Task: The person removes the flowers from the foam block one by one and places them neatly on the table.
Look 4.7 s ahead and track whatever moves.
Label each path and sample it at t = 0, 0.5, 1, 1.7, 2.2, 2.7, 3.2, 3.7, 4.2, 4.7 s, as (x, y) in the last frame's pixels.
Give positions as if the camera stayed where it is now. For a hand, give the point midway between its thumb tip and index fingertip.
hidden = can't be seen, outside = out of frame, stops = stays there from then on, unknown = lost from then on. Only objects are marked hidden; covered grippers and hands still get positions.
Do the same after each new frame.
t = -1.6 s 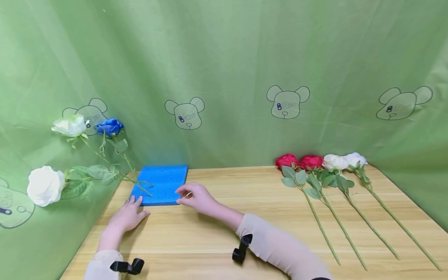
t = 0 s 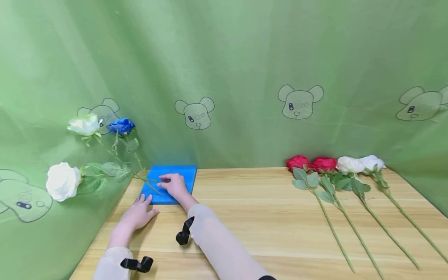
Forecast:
white artificial rose: (104, 174) (105, 172) (116, 160) (143, 159) (174, 153) (197, 150) (219, 153) (230, 157) (234, 161) (244, 169)
right hand: (170, 179) (168, 180) (170, 178) (174, 174) (177, 173) (181, 177) (189, 180) (198, 186) (206, 198) (220, 212)

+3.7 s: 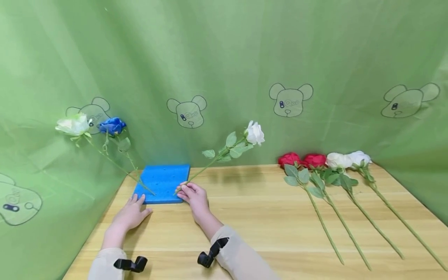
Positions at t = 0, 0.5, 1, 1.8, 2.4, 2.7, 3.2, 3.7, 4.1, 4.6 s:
white artificial rose: (223, 155) (227, 159) (237, 166) (253, 180) (268, 194) (276, 197) (280, 197) (281, 199) stops
right hand: (192, 185) (200, 196) (214, 210) (247, 235) (276, 239) (294, 241) (304, 242) (312, 238) (317, 241) (295, 225)

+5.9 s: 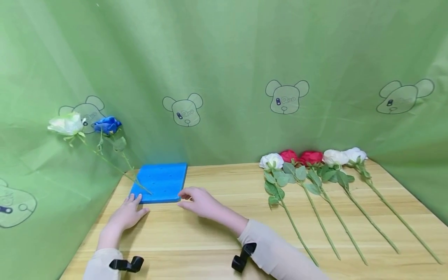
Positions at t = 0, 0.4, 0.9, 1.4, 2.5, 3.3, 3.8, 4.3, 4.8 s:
pale green artificial rose: (94, 151) (94, 151) (94, 151) (94, 151) (113, 144) (146, 140) (170, 140) (190, 144) (196, 147)
right hand: (189, 198) (178, 191) (169, 188) (161, 186) (158, 185) (162, 183) (167, 185) (178, 191) (184, 197)

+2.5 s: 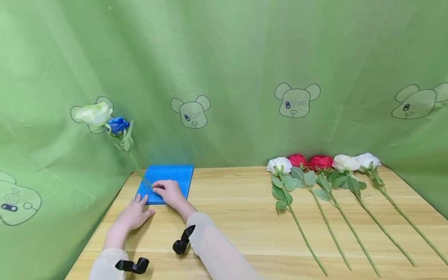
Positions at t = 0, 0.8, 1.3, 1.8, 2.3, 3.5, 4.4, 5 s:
pale green artificial rose: (121, 145) (153, 141) (178, 141) (197, 146) (202, 149) (227, 163) (237, 180) (248, 194)
right hand: (164, 186) (168, 184) (173, 186) (184, 193) (190, 199) (220, 220) (237, 235) (253, 243)

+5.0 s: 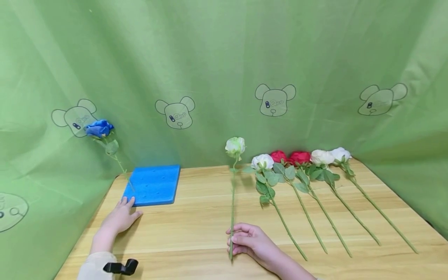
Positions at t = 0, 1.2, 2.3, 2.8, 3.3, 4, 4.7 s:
pale green artificial rose: (233, 188) (249, 197) stops
right hand: (239, 235) (272, 235) (283, 237) (266, 221) (231, 214) (190, 204) (173, 186)

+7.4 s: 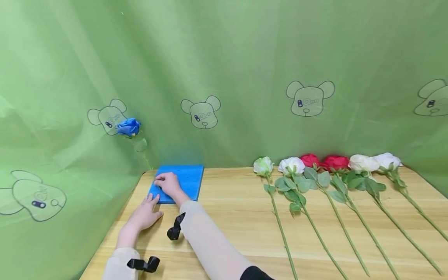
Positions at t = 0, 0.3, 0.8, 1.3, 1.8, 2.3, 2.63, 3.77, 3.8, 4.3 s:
blue artificial rose: (140, 149) (147, 147) (156, 146) (167, 147) (176, 150) (189, 153) (196, 158) (221, 176) (222, 177) (230, 186)
right hand: (166, 179) (167, 179) (169, 177) (173, 177) (177, 180) (182, 186) (188, 192) (217, 213) (218, 213) (228, 218)

